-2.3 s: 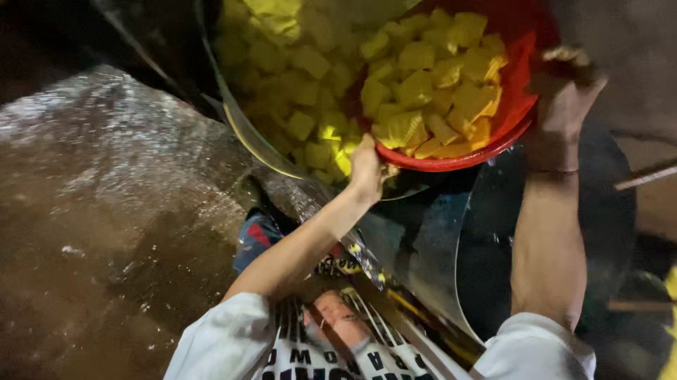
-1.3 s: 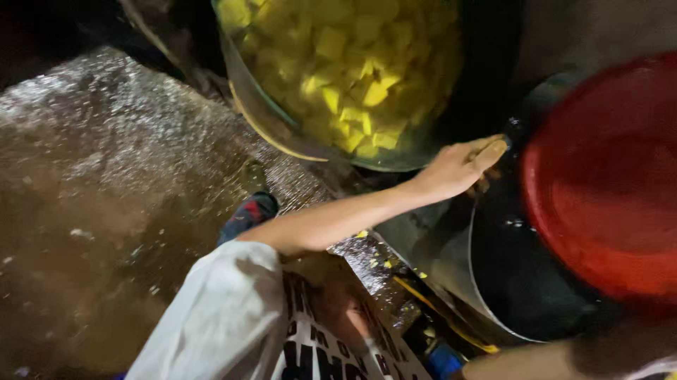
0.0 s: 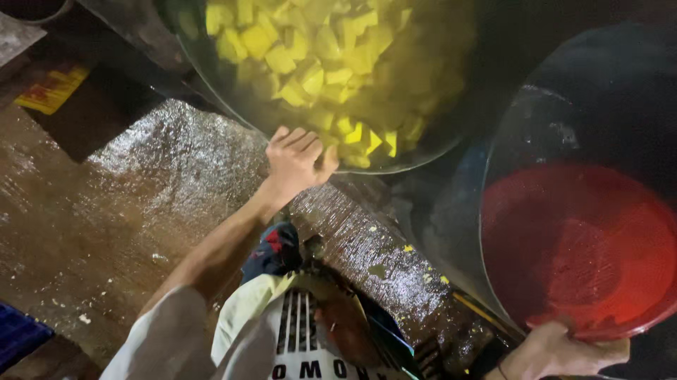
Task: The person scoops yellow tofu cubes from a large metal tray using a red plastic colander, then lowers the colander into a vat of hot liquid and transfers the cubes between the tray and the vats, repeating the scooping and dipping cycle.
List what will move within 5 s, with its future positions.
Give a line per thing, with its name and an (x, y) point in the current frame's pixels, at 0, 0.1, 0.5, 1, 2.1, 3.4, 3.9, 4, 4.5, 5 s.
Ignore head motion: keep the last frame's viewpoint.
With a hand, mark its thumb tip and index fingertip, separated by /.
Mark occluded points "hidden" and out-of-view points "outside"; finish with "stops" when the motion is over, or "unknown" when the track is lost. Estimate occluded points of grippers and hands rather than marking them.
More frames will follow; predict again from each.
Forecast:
red plastic colander: (580, 251) (584, 252) (582, 252) (604, 245) outside outside outside outside outside outside
left hand: (332, 146)/(323, 149) (341, 126)/(331, 128) (335, 137)/(321, 141) (335, 145)/(325, 144) outside outside outside outside outside outside
right hand: (582, 325)/(617, 329) (583, 319)/(610, 328) (574, 322)/(611, 329) (572, 326)/(623, 337) outside outside outside outside outside outside

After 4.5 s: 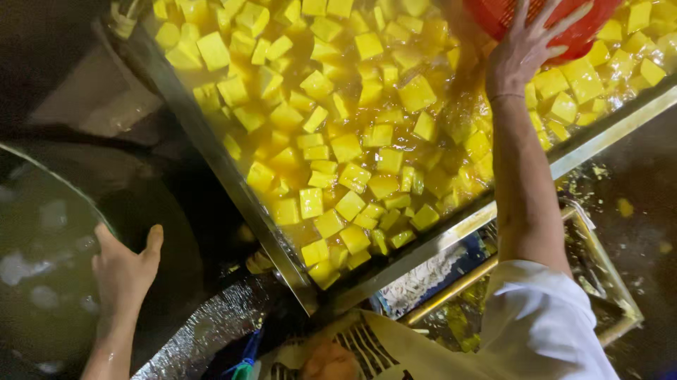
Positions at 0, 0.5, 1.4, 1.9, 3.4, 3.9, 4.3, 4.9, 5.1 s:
red plastic colander: (542, 21) (489, 67) (443, 115) (422, 107) (465, 113) (461, 110) (447, 101) (432, 102) (441, 99)
left hand: (159, 232)/(103, 221) (185, 225)/(138, 208) (186, 233)/(137, 216) (173, 233)/(124, 222) (170, 234)/(122, 224) (170, 234)/(125, 226) (162, 232)/(108, 218) (387, 129)/(372, 117) (400, 123)/(387, 112)
right hand: (527, 28)/outside (452, 95)/(500, 45) (465, 93)/(486, 83) (453, 85)/(464, 58) (499, 78)/(494, 53) (479, 92)/(499, 69) (489, 105)/(511, 80) (489, 113)/(499, 93) (499, 115)/(508, 90)

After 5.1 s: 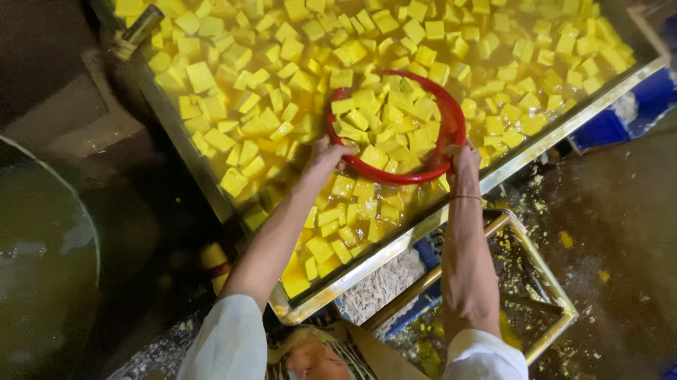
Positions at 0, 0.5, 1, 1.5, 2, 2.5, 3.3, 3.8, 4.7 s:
red plastic colander: (397, 127) (346, 128) outside outside outside outside hidden outside outside
batch of yellow tofu cubes: (387, 125) (327, 127) outside outside outside outside hidden hidden hidden
left hand: (362, 142)/(352, 134) (288, 199)/(270, 162) outside outside outside outside outside outside outside
right hand: (445, 143)/(450, 123) (458, 129)/(442, 108) unknown

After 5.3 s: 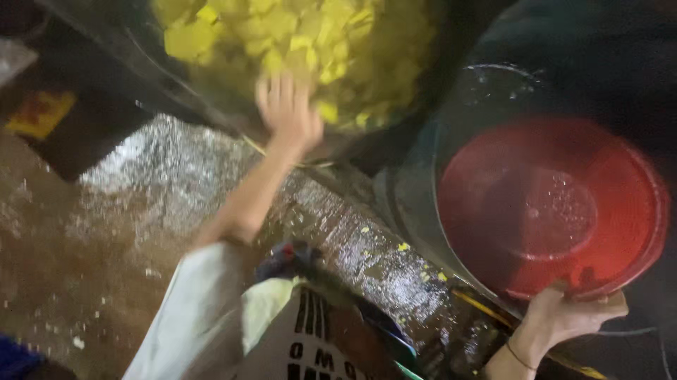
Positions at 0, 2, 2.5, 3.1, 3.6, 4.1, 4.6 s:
red plastic colander: (553, 209) outside outside outside outside outside outside
left hand: (315, 99)/(304, 74) outside unknown
right hand: (567, 286)/(602, 288) outside outside outside outside outside outside

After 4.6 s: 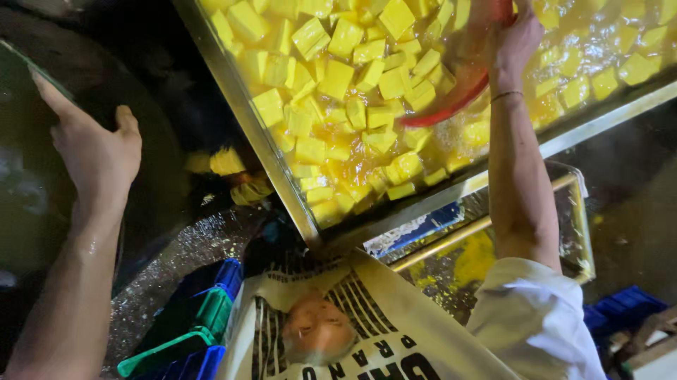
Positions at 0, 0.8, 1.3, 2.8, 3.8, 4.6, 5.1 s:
red plastic colander: (460, 58) (442, 24) (485, 32) (438, 27) (306, 50) outside outside
batch of yellow tofu cubes: hidden (407, 24) (453, 32) (424, 17) (268, 43) outside outside
left hand: (119, 121)/(33, 85) (111, 102)/(21, 55) (117, 106)/(26, 64) (340, 83)/(292, 48) (207, 171)/(173, 107) outside outside
right hand: (502, 10)/outside (488, 15)/outside (564, 24)/outside (497, 53)/(528, 19) (465, 101)/(495, 19) outside unknown

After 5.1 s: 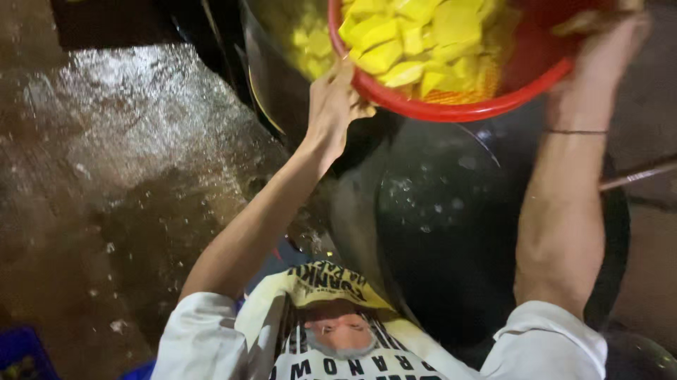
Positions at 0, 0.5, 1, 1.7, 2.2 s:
red plastic colander: (460, 44) (463, 34) (454, 25) (479, 264) (462, 270)
batch of yellow tofu cubes: (423, 44) (441, 41) hidden hidden hidden
left hand: (347, 61)/(368, 65) (383, 89)/(397, 96) (421, 115)/(434, 105) (329, 103)/(332, 72) (335, 51)/(335, 21)
right hand: (623, 5)/outside (551, 10)/outside outside (453, 334)/(493, 331) (446, 341)/(474, 344)

